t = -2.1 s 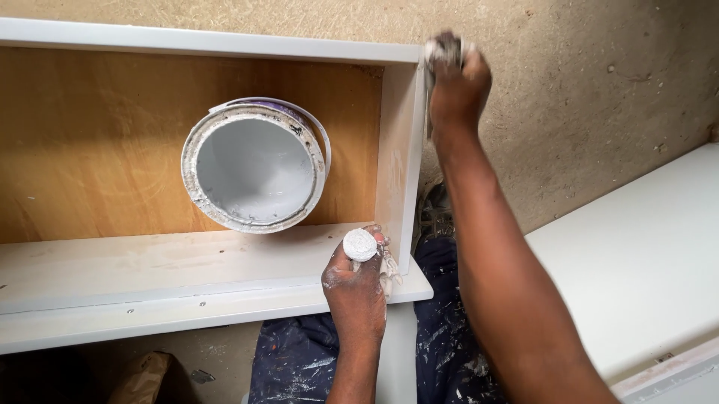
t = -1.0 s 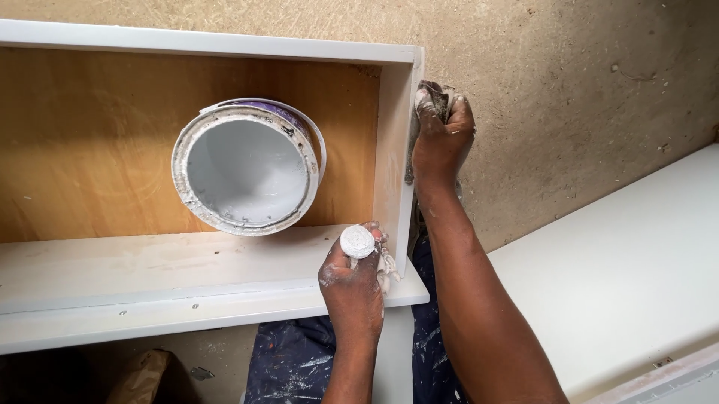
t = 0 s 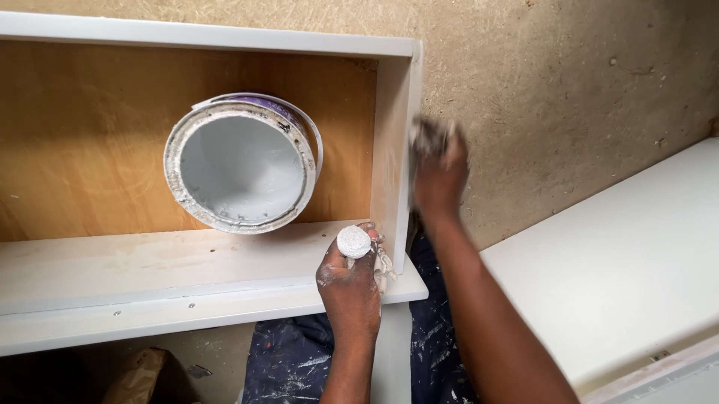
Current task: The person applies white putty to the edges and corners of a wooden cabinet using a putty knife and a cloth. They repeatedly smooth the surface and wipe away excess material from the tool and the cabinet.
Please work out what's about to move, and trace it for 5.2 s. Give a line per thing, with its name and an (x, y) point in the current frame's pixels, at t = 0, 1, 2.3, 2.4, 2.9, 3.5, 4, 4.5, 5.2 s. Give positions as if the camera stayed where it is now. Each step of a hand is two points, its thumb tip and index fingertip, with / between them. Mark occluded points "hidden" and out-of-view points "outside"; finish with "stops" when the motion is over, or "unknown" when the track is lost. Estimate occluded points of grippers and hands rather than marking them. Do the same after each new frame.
folded gray sandpaper: (428, 140) (416, 231) (407, 228) (409, 194) (412, 209) (415, 207) (432, 113) (468, 98) (421, 202)
right hand: (422, 139)/(424, 122) (422, 241)/(411, 232) (405, 235)/(415, 223) (403, 199)/(428, 181) (408, 217)/(431, 195) (404, 214)/(434, 197) (415, 89)/(440, 112) (476, 71)/(466, 62) (408, 195)/(422, 177)

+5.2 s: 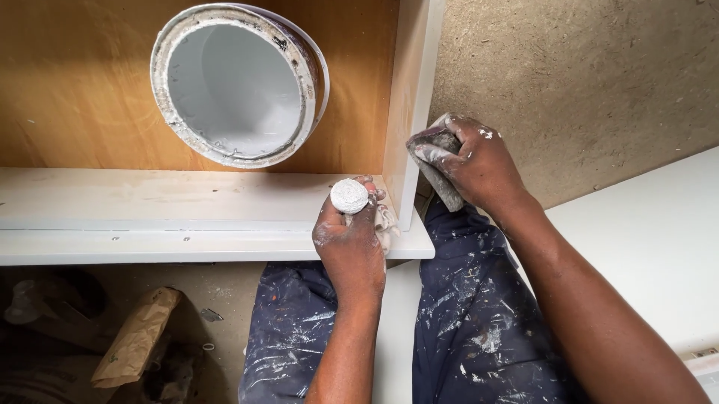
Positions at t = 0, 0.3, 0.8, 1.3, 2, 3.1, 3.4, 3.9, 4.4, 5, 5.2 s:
folded gray sandpaper: (438, 160) (440, 154) (432, 189) (426, 202) (432, 199) (435, 192) (439, 184) (461, 134) (440, 169) (434, 184) (440, 138)
white-handled putty knife bunched with a cloth: (357, 202) (358, 203) (364, 207) (389, 210) (388, 212) (368, 220) (389, 241) (385, 232) (433, 257) (406, 232) (394, 228)
left hand: (371, 191)/(369, 184) (371, 194)/(369, 185) (379, 199)/(376, 187) (397, 210)/(392, 189) (395, 210)/(396, 192) (376, 208)/(384, 196) (400, 234)/(419, 228) (393, 231)/(399, 213) (442, 274)/(455, 259) (420, 242)/(428, 226) (409, 228)/(418, 215)
right hand: (423, 151)/(441, 134) (424, 146)/(446, 127) (414, 192)/(432, 189) (408, 206)/(426, 214) (424, 199)/(427, 195) (415, 197)/(437, 196) (415, 184)/(439, 188) (450, 128)/(462, 130) (421, 174)/(423, 163) (418, 192)/(436, 188) (420, 133)/(440, 128)

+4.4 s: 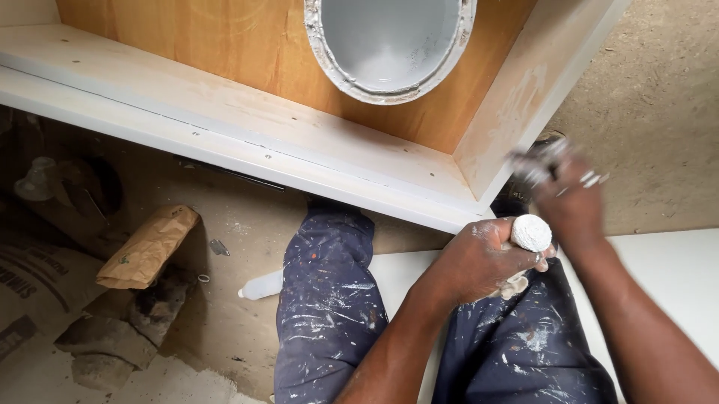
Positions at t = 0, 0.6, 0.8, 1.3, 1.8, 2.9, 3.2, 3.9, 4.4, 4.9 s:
folded gray sandpaper: (537, 166) (516, 182) (554, 135) (582, 90) (611, 66) outside (645, 6) outside (598, 75) (551, 135)
white-handled putty knife bunched with a cloth: (527, 244) (502, 213) (485, 207) (476, 196) (483, 182) (492, 174) (490, 172) (489, 167) stops
left hand: (538, 261)/(546, 252) (518, 226)/(525, 214) (505, 210)/(512, 202) (496, 194)/(500, 186) (506, 178)/(509, 172) (514, 172)/(520, 169) (510, 173)/(513, 172) (514, 168)/(517, 160) (516, 162)/(519, 154) (516, 165)/(520, 153)
right hand: (517, 165)/(518, 157) (497, 184)/(514, 186) (537, 124)/(556, 126) (579, 85)/(587, 81) (605, 46)/(612, 52) outside outside outside (594, 69)/(609, 53) (545, 134)/(562, 122)

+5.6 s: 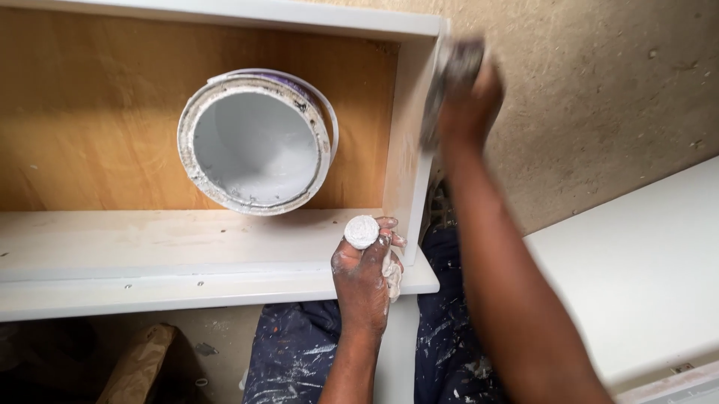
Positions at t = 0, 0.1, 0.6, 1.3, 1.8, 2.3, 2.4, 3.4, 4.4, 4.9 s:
folded gray sandpaper: (452, 79) (465, 39) (415, 210) (423, 188) (415, 206) (417, 222) (415, 219) (427, 202) (430, 226) (427, 230)
white-handled putty knife bunched with a cloth: (368, 242) (367, 242) (356, 242) (352, 246) (368, 246) (394, 261) (395, 261) (398, 257) stops
left hand: (386, 237)/(392, 224) (386, 237)/(389, 223) (367, 233)/(375, 224) (366, 237)/(371, 226) (381, 241)/(377, 223) (398, 251)/(403, 246) (399, 250)/(405, 245) (403, 252)/(404, 233) (399, 247)/(399, 230) (399, 248)/(390, 226)
right hand: (467, 57)/(454, 68) (464, 10)/(462, 18) (410, 221)/(432, 201) (406, 201)/(440, 191) (402, 211)/(425, 204) (412, 227)/(432, 221) (411, 224)/(431, 219) (417, 214)/(445, 193) (425, 234)/(440, 216) (421, 231)/(425, 234)

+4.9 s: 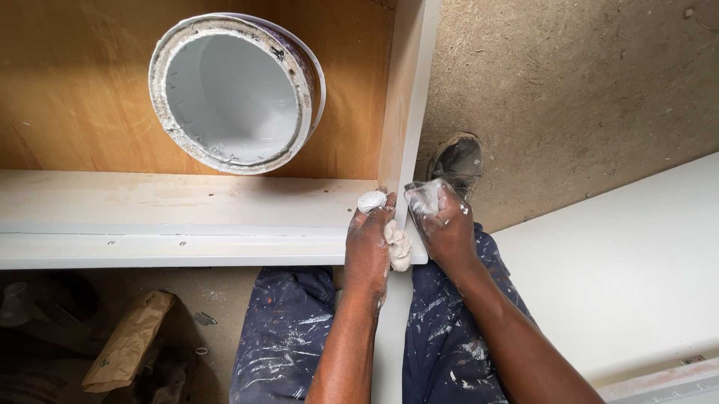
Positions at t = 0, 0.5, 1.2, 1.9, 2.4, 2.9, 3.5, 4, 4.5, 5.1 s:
folded gray sandpaper: (422, 199) (415, 181) (417, 184) (420, 179) (418, 198) (429, 176) (425, 171) (440, 130) (425, 195) (450, 183)
white-handled putty knife bunched with a cloth: (383, 222) (384, 223) (390, 225) (390, 226) (388, 226) (390, 225) (387, 219) (387, 227) (372, 219) (346, 212)
left hand: (388, 212)/(383, 193) (388, 210)/(395, 199) (393, 210)/(401, 205) (396, 206)/(398, 215) (392, 209)/(399, 211) (394, 211)/(399, 204) (392, 202)/(398, 201) (395, 209)/(398, 208) (372, 207)/(375, 191) (344, 196)/(345, 177)
right hand: (415, 199)/(420, 203) (404, 185)/(415, 183) (404, 187)/(416, 188) (410, 185)/(423, 178) (410, 204)/(423, 205) (419, 190)/(445, 161) (411, 187)/(441, 161) (439, 118)/(454, 108) (402, 209)/(435, 160) (464, 166)/(457, 166)

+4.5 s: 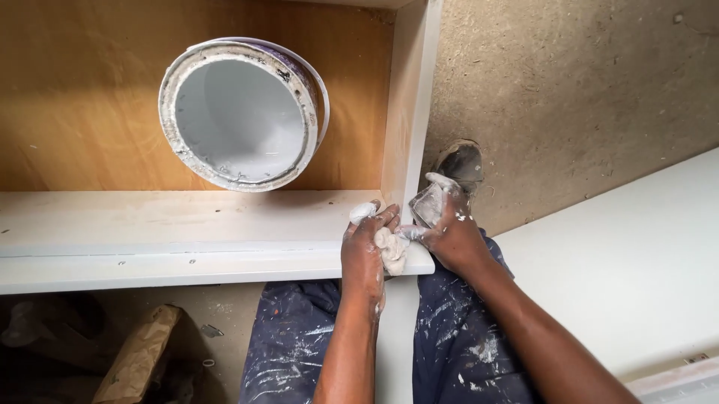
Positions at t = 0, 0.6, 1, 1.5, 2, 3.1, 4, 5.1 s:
folded gray sandpaper: (428, 204) (451, 192) (427, 229) (422, 222) (420, 231) (462, 206) (436, 207) (426, 207)
white-handled putty knife bunched with a cloth: (376, 229) (351, 224) (349, 224) (349, 224) (346, 222) (379, 227) (384, 228) (389, 228)
left hand: (377, 218)/(379, 201) (350, 208)/(349, 188) (347, 210)/(350, 190) (349, 210)/(351, 189) (344, 208)/(345, 187) (383, 212)/(385, 196) (387, 218)/(388, 196) (393, 220)/(389, 195)
right hand: (406, 219)/(436, 170) (465, 175)/(459, 175) (423, 236)/(425, 236) (418, 228)/(422, 206) (421, 232)/(425, 222) (456, 196)/(461, 180) (415, 203)/(434, 210) (414, 208)/(429, 203)

